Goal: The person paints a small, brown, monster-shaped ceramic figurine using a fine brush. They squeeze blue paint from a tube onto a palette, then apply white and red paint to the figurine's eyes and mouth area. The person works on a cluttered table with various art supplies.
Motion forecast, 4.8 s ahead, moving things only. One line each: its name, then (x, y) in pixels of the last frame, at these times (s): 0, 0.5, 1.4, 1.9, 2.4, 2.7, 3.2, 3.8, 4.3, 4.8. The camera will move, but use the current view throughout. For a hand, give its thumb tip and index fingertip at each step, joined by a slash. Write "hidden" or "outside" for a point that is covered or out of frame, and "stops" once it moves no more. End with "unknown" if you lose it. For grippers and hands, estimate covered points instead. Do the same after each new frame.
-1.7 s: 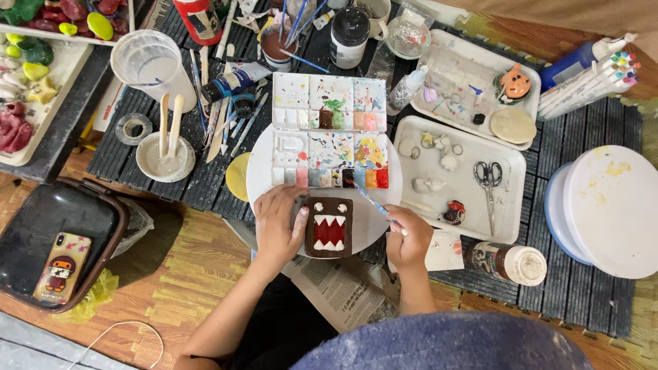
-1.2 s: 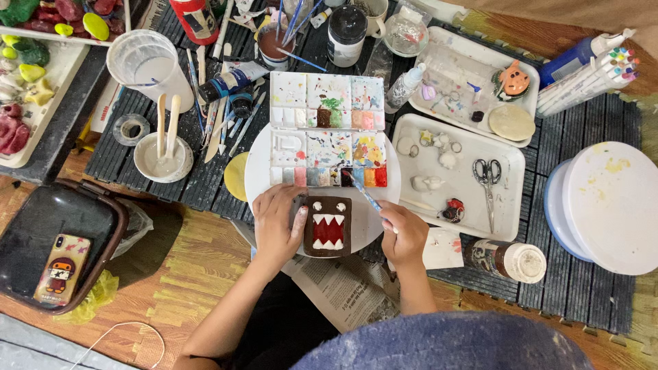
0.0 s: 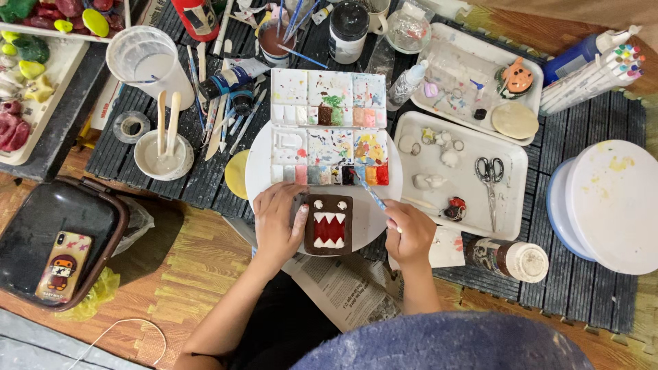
blue and white patterned paintbrush: (376, 199) (385, 199) (393, 187) (393, 194) (376, 212) (367, 221) (375, 222) (396, 199) (383, 189) (383, 186)
right hand: (391, 213)/(390, 210) (404, 205)/(400, 200) (422, 183)/(412, 183) (424, 196)/(414, 196) (392, 228)/(392, 222) (370, 242)/(374, 241) (383, 253)/(387, 247) (417, 211)/(416, 210) (403, 195)/(397, 192) (399, 186)/(393, 187)

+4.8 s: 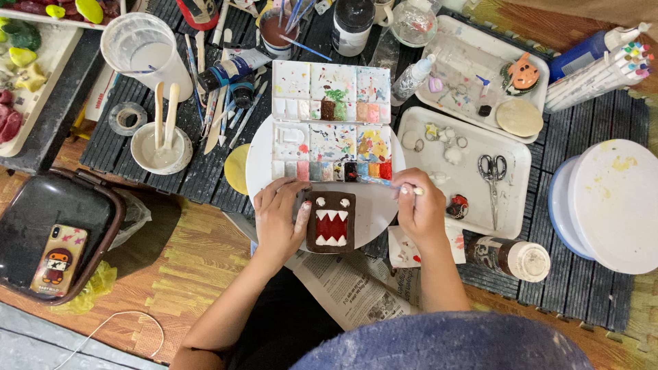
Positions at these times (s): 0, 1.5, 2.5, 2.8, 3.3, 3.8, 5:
blue and white patterned paintbrush: (387, 182) (384, 186) (380, 188) (379, 194) (393, 180) (394, 193) (377, 219)
right hand: (403, 182)/(397, 183) (403, 189)/(398, 187) (390, 195)/(389, 192) (389, 201)/(389, 199) (422, 174)/(413, 176) (423, 202)/(416, 198) (389, 236)/(391, 232)

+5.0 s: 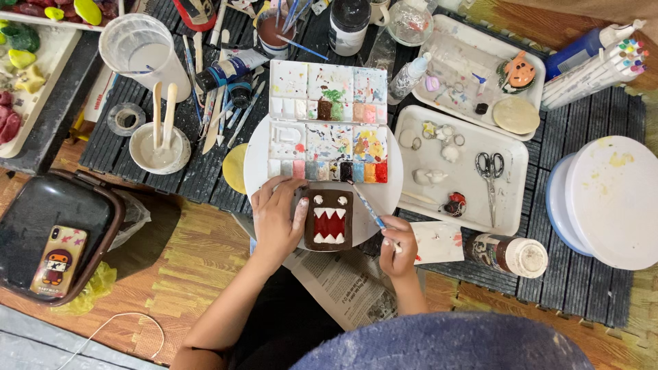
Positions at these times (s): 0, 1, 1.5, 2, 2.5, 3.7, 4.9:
blue and white patterned paintbrush: (375, 217) (392, 199) (382, 193) (388, 184) (395, 180) (379, 197) (383, 198)
right hand: (387, 234)/(389, 230) (401, 207)/(408, 203) (379, 196)/(379, 188) (387, 180)/(382, 179) (409, 174)/(399, 176) (382, 200)/(378, 195) (384, 195)/(380, 193)

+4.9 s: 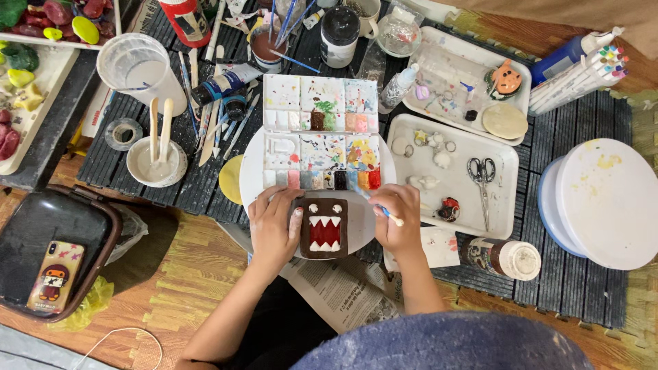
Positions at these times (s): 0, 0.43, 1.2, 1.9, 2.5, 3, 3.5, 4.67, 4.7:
blue and white patterned paintbrush: (377, 206) (384, 191) (390, 195) (375, 216) (397, 199) (387, 223) (311, 192) (292, 190) (290, 190)
left hand: (302, 209)/(299, 192) (300, 209)/(298, 192) (302, 208)/(300, 191) (301, 209)/(299, 192) (286, 205)/(286, 191) (374, 233)/(378, 225) (308, 194)/(319, 191) (288, 191)/(297, 197) (289, 190)/(298, 196)
right hand: (379, 203)/(374, 200) (394, 187)/(385, 188) (402, 198)/(394, 193) (378, 218)/(376, 212) (418, 203)/(408, 200) (397, 232)/(404, 227) (407, 252)/(406, 226) (334, 55)/(332, 41) (331, 51)/(328, 36)

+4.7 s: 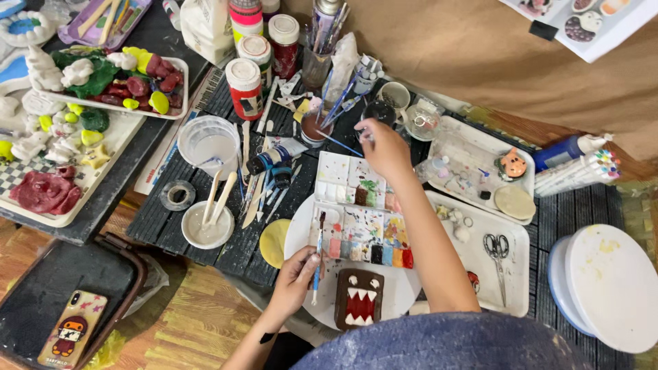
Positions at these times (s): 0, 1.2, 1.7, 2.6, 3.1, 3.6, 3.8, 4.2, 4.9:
thin blue paintbrush: (338, 143) hidden (343, 86) (341, 106) (364, 115) (348, 112) (347, 108) (343, 110) (331, 112)
right hand: (362, 140)/(361, 129) (313, 103)/(312, 102) (341, 81)/(342, 85) (349, 105)/(348, 102) (367, 112)/(367, 112) (348, 106)/(354, 106) (350, 100)/(360, 102) (334, 113)/(337, 113) (326, 99)/(335, 102)

